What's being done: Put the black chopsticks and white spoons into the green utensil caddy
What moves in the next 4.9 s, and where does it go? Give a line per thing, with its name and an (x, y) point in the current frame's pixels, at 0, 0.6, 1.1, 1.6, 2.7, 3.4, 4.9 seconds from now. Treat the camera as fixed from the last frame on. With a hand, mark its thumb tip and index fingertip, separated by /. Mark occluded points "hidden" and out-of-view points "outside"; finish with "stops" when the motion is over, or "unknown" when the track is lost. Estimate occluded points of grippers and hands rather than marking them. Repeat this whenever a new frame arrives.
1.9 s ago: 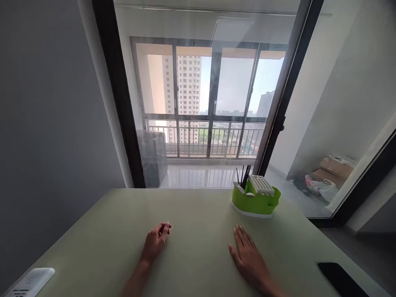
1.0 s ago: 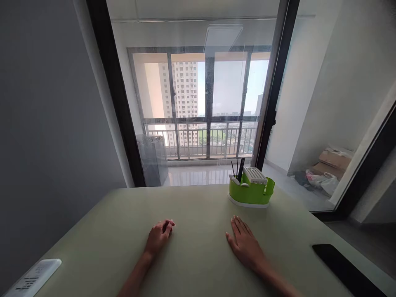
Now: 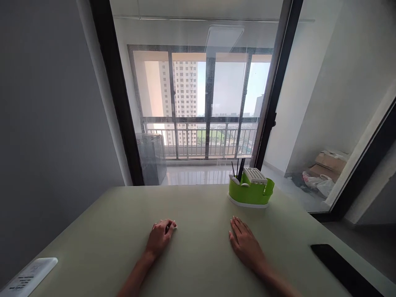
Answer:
green utensil caddy: (251, 191) (251, 191) (246, 192) (235, 193) (212, 204) (205, 213) (210, 215)
left hand: (175, 223)/(176, 229) (175, 223)/(177, 229) (176, 223)/(177, 229) (176, 223)/(177, 229) (176, 225)/(177, 230) (175, 225)/(177, 230) (202, 231)/(185, 209)
right hand: (230, 233)/(230, 222) (251, 182)/(251, 174) (249, 181)/(252, 176) (236, 181)/(238, 177) (212, 196)/(213, 185) (209, 205)/(207, 193) (259, 279)/(256, 268)

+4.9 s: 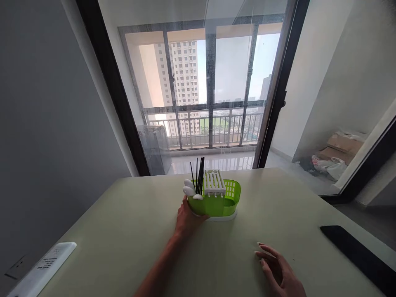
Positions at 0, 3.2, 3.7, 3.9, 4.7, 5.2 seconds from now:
bunch of black chopsticks: (199, 177) (124, 245) (121, 249) (122, 249) stops
left hand: (206, 216)/(189, 196) (150, 216)/(141, 214) (145, 221)/(142, 213) (152, 211)/(145, 206) (181, 167)/(179, 168) (196, 178)/(196, 185)

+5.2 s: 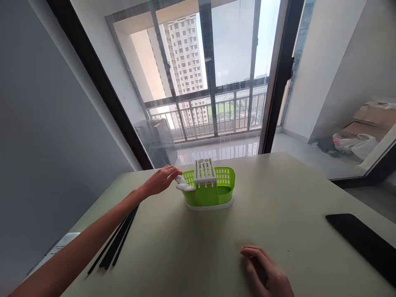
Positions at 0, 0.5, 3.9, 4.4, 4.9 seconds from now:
bunch of white spoons: (183, 184) (186, 185) (118, 239) (116, 244) (116, 244)
left hand: (179, 171)/(182, 178) (187, 203)/(189, 182) (151, 216)/(141, 218) (156, 199)/(150, 196) (208, 167)/(204, 155)

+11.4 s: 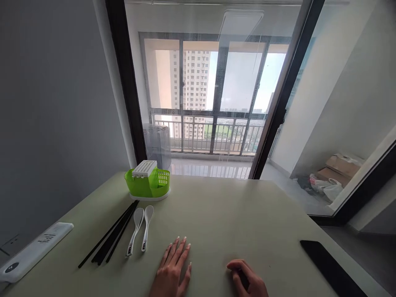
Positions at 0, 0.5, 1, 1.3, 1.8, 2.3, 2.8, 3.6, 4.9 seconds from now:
bunch of black chopsticks: (114, 234) (114, 234) (114, 234) (114, 234) (114, 234) (118, 230) (115, 228) hidden (171, 212)
left hand: (188, 266)/(194, 243) (186, 269)/(193, 247) (185, 268)/(193, 248) (184, 278)/(193, 258) (115, 240)/(106, 231) (120, 234)/(112, 224) (113, 236)/(112, 230) unknown

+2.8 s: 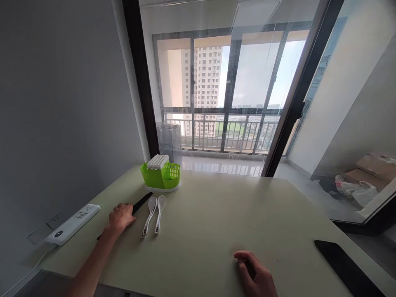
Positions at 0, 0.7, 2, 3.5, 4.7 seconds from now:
bunch of black chopsticks: (132, 211) hidden (180, 199) (193, 221) (191, 229)

